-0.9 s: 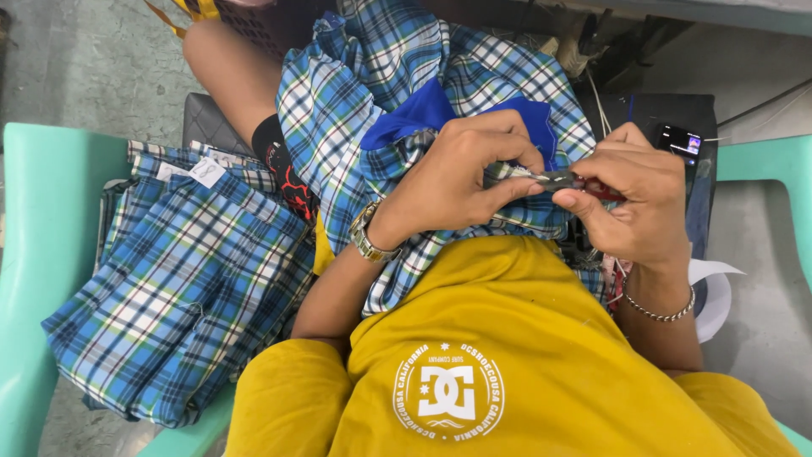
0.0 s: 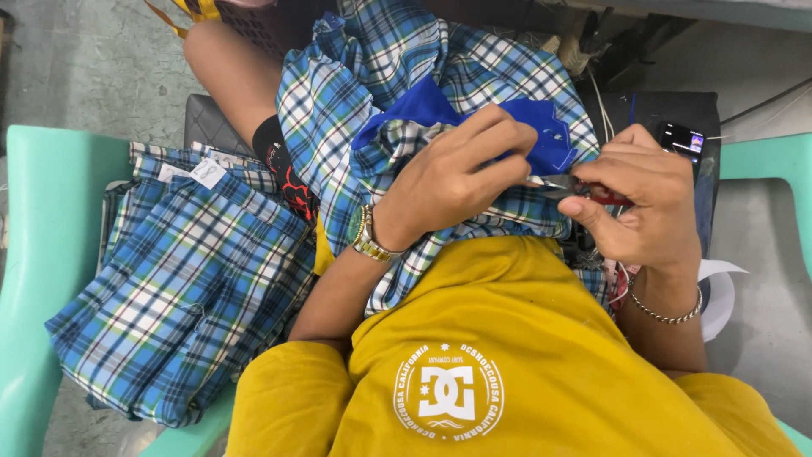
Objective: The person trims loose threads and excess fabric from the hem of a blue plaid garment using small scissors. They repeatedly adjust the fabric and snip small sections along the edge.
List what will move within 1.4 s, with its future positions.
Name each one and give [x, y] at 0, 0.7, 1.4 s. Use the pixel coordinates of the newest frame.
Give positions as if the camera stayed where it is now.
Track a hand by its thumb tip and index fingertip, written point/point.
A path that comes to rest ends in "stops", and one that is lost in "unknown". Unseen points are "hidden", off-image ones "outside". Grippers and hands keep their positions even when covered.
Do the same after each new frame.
left hand: [529, 150]/[509, 175] [537, 163]/[513, 163] [538, 170]/[519, 162]

